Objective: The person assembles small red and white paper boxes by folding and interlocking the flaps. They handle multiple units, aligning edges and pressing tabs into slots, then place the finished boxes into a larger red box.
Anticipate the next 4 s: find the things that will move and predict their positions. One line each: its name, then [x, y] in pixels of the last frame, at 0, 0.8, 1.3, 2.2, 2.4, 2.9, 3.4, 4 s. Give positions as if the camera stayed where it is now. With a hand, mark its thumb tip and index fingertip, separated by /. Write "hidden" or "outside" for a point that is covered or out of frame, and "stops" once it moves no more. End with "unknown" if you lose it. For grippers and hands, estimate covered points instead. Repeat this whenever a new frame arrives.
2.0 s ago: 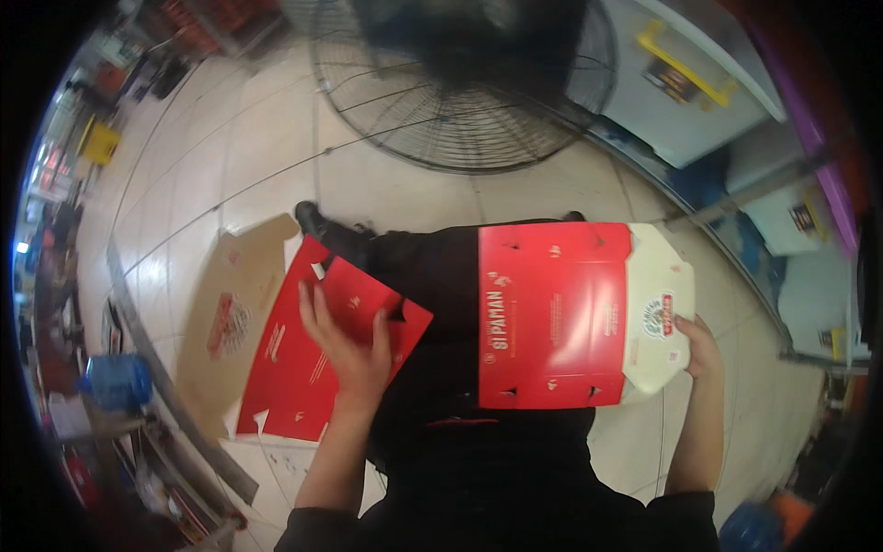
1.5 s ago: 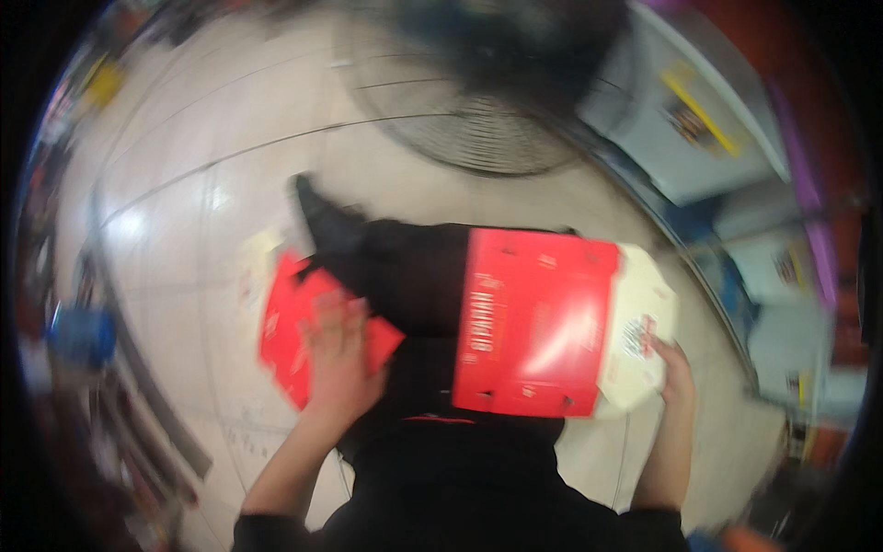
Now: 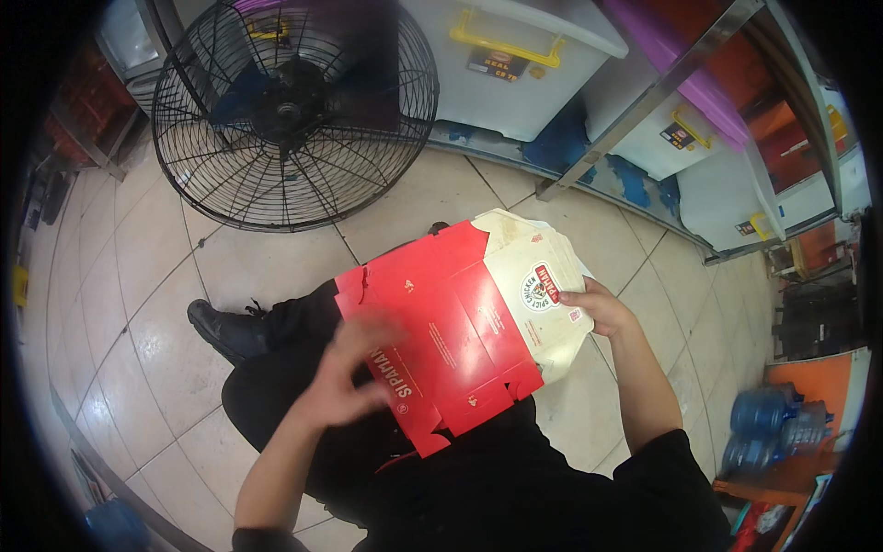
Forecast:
red and cream flat box blanks: [462, 328] [474, 323] [583, 262] [531, 301] [530, 300] [538, 302] [591, 282] [604, 289]
left hand: [401, 382]/[394, 323] [380, 336]/[372, 324] [555, 200]/[544, 192] [517, 243]/[476, 228] [523, 242]/[479, 235] [530, 248]/[486, 228] [567, 257]/[554, 238] [573, 287]/[547, 244]
right hand: [558, 298]/[546, 282] [557, 302]/[546, 291] [646, 305]/[641, 300] [566, 348]/[571, 355] [567, 348]/[572, 356] [570, 353]/[576, 360] [585, 364]/[585, 364] [610, 330]/[616, 317]

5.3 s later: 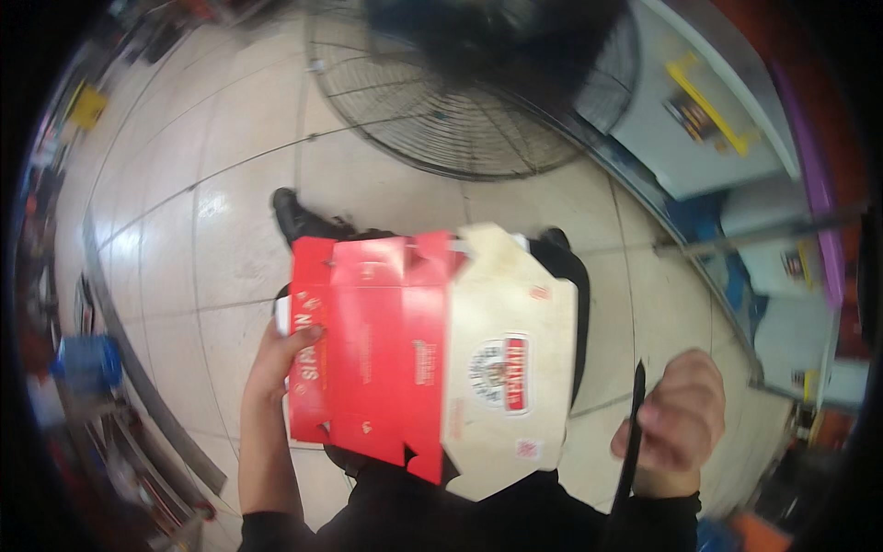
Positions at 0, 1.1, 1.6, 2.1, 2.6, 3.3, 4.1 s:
red and cream flat box blanks: [430, 356] [415, 333] [369, 326] [382, 308] [405, 296] [196, 407] [167, 370]
left hand: [320, 331]/[313, 308] [345, 327]/[325, 298] [300, 362]/[289, 331] [295, 367]/[285, 332] [303, 403]/[293, 393] [317, 456]/[299, 466] [307, 454]/[288, 465]
right hand: [606, 418]/[634, 402] [538, 261]/[563, 201] [473, 248]/[463, 203] [469, 214]/[465, 223] [487, 264]/[490, 231] [165, 393]/[156, 349] [123, 369]/[114, 344]

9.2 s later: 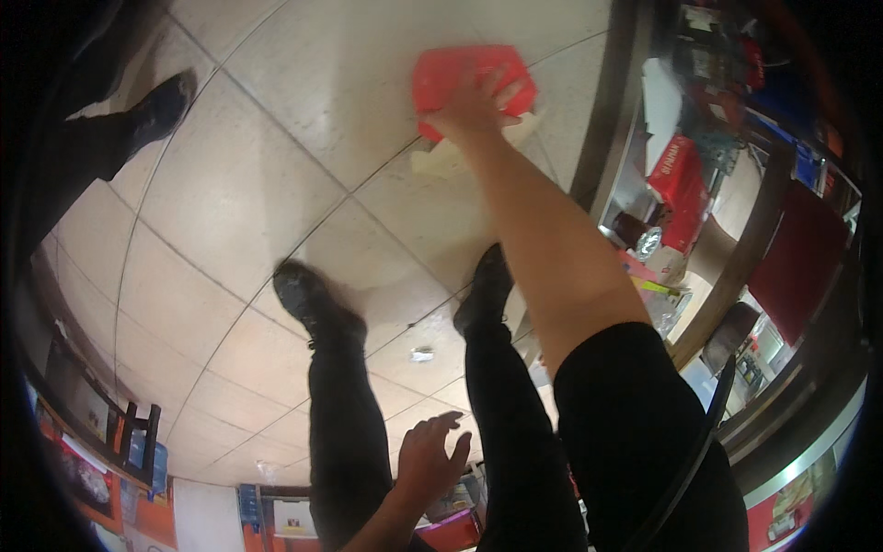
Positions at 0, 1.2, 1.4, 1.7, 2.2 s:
folded red box with paper liner: [473, 90] [496, 264] [476, 262] [465, 263] [716, 238]
left hand: [464, 432]/[454, 412] [433, 424]/[431, 418] [431, 422]/[429, 416] [426, 417]/[426, 412] [411, 407]/[412, 403]
right hand: [418, 117]/[470, 62] [561, 261]/[565, 259] [505, 262]/[533, 235] [494, 276]/[512, 243] [735, 285]/[719, 270]

